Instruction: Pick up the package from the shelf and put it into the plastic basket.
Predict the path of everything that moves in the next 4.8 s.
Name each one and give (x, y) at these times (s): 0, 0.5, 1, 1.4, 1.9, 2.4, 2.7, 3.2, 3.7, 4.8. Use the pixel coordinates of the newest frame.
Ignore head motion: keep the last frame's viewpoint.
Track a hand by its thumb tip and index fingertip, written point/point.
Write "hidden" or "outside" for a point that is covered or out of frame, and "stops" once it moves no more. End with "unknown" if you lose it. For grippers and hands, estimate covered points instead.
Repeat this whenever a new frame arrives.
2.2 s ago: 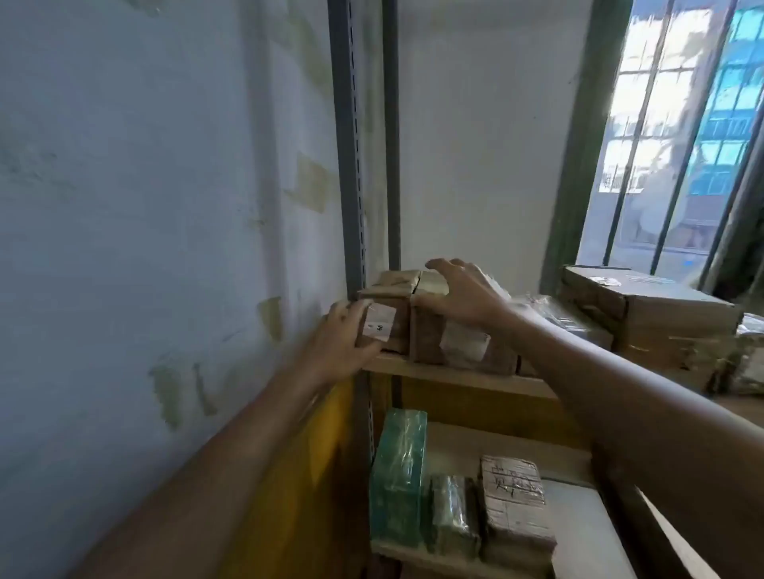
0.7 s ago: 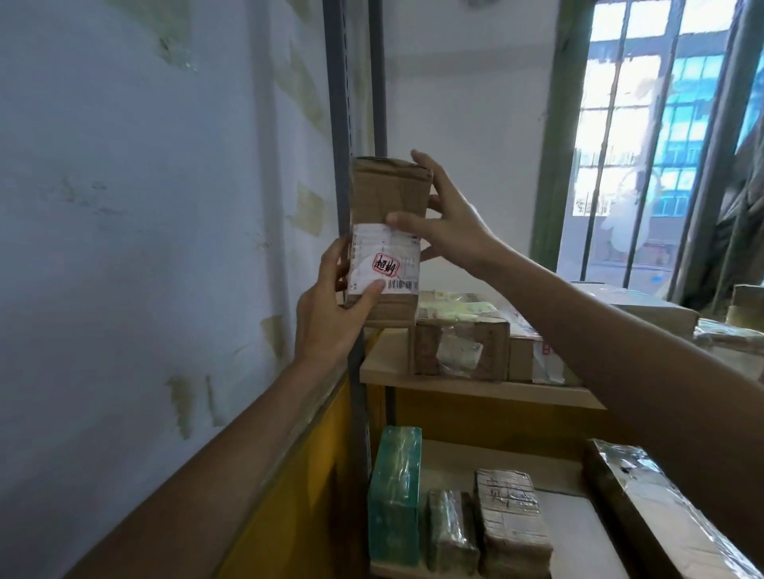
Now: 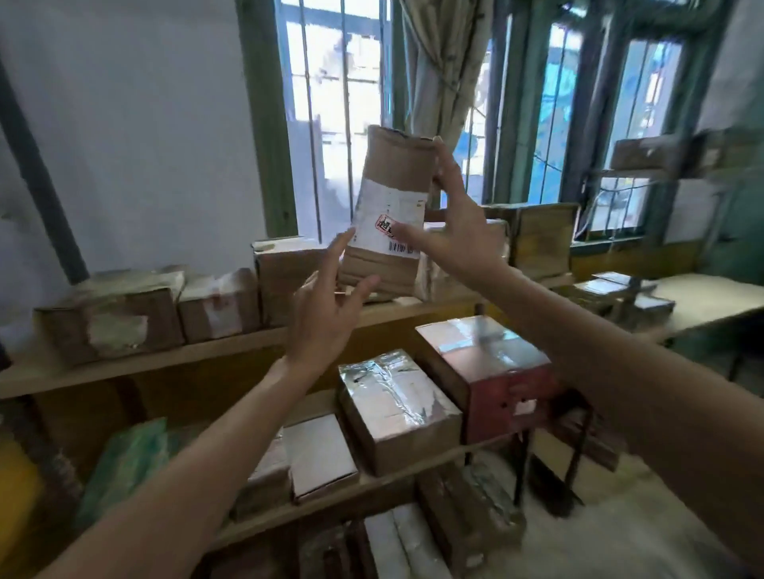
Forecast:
small narrow cardboard box with white label: (390, 212) (666, 390) (724, 521) outside outside outside (580, 578) stops
left hand: (378, 275)/(351, 224) (651, 436)/(635, 395) (691, 534)/(687, 507) (628, 565)/(635, 558) outside outside outside (585, 548)/(588, 540) (639, 399)/(631, 381) (158, 345)/(135, 309)
right hand: (385, 221)/(431, 141) (679, 395)/(691, 381) (728, 521)/(743, 526) outside outside outside outside (615, 547)/(628, 543) (656, 364)/(667, 344) (233, 272)/(245, 226)

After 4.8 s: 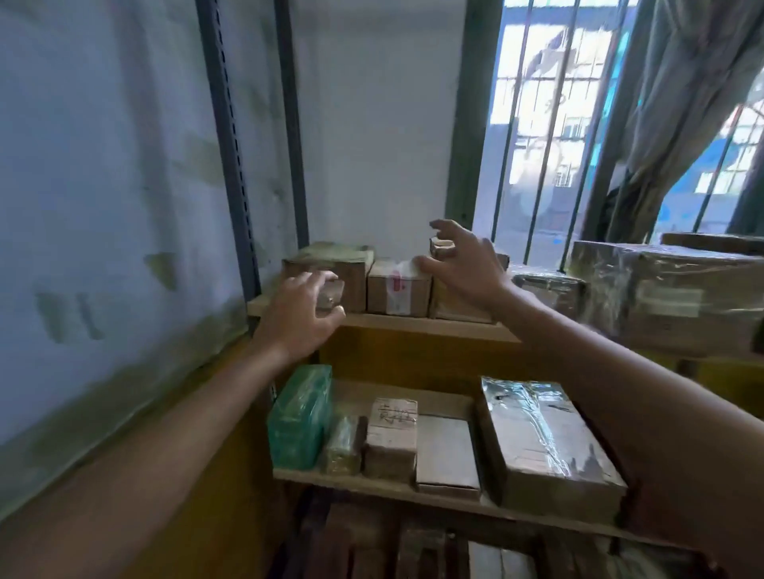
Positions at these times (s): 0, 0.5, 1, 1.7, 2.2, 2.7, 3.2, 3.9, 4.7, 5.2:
taped cardboard box with slanted yellowish label: (328, 272) (313, 270) (282, 216) (300, 196) (558, 234) outside outside outside outside outside
left hand: (344, 304)/(335, 272) (291, 304)/(282, 274) (273, 229)/(253, 197) (262, 238)/(247, 209) (485, 285)/(464, 237) outside outside outside outside outside
right hand: (410, 257)/(428, 219) (332, 273)/(336, 256) (327, 175)/(339, 165) (352, 187)/(363, 150) (630, 220)/(686, 169) outside outside outside outside outside

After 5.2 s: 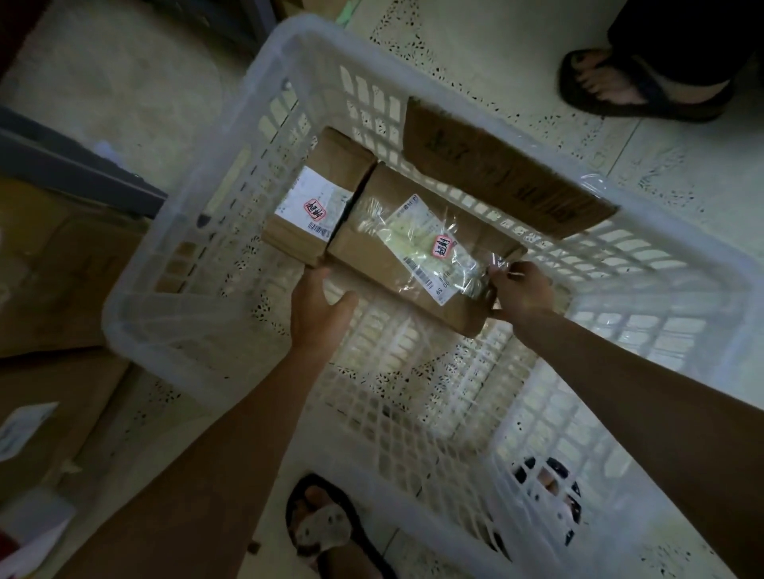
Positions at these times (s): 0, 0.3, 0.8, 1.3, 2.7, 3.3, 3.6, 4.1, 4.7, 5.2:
left hand: (351, 293)/(332, 268) (357, 293)/(329, 251) unknown
right hand: (490, 263)/(500, 266) (476, 274)/(507, 239) unknown

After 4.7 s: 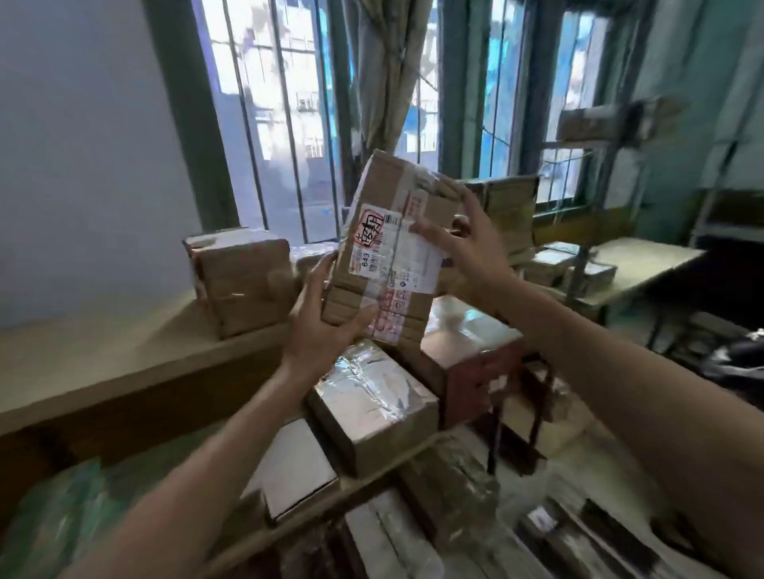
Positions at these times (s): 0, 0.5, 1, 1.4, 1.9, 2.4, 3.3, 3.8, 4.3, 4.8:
cardboard box with red-printed white tape: (393, 251) (645, 379) (663, 439) (676, 485) (676, 564) outside outside stops
left hand: (379, 303)/(343, 248) (651, 416)/(606, 378) (643, 450)/(616, 419) (664, 510)/(644, 476) (645, 569)/(641, 555) outside outside (655, 446)/(644, 428) (496, 256)/(488, 236) (246, 252)/(231, 225)
right hand: (416, 222)/(438, 187) (669, 407)/(675, 384) (680, 457)/(682, 449) (683, 502)/(686, 498) outside outside outside (672, 417)/(689, 405) (505, 212)/(511, 186) (267, 247)/(267, 195)

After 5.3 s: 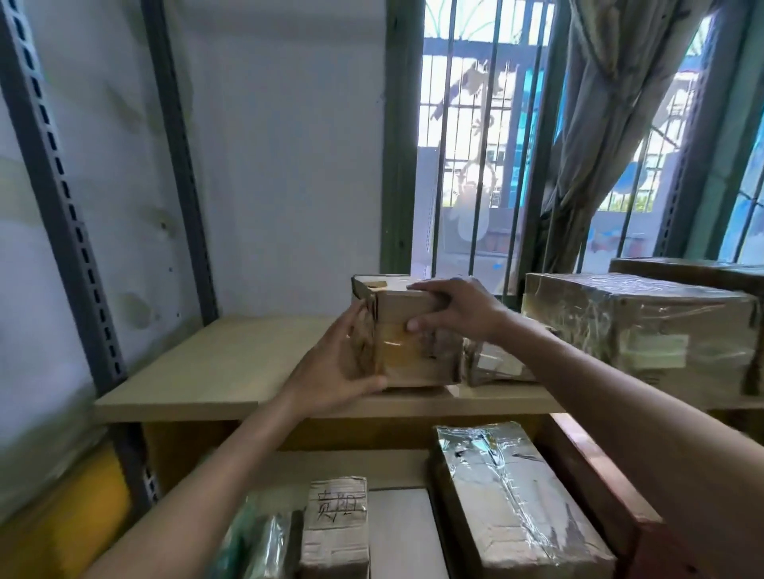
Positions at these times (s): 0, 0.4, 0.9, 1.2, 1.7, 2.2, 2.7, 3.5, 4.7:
long cardboard box with yellow tape patch: (406, 332) (381, 275) (386, 289) (458, 297) outside outside outside outside outside
left hand: (393, 382)/(365, 297) (350, 323)/(326, 260) (380, 313)/(346, 269) (427, 356)/(382, 284) (749, 424)/(725, 387) outside outside outside outside
right hand: (407, 326)/(407, 290) (426, 155)/(400, 191) (411, 232)/(412, 221) (481, 229)/(469, 224) outside outside outside outside outside

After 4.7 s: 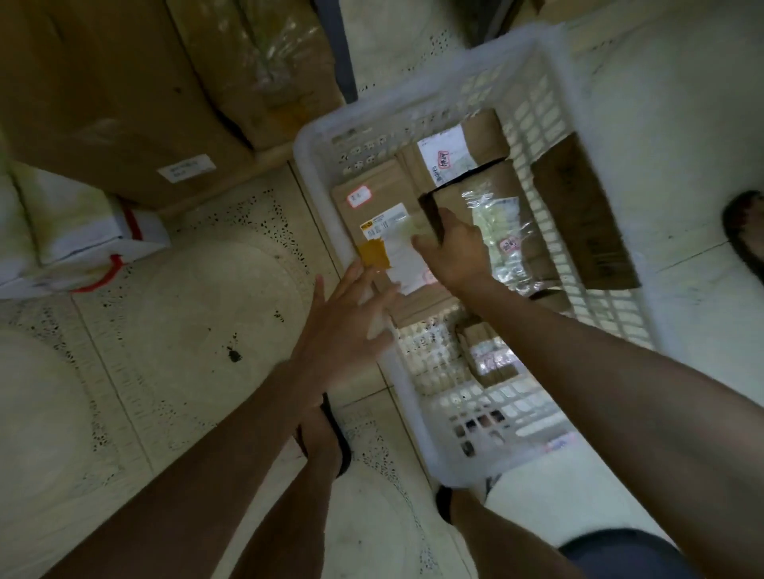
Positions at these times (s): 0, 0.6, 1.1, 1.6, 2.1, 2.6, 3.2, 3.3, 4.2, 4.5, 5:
long cardboard box with yellow tape patch: (392, 241) (390, 277) stops

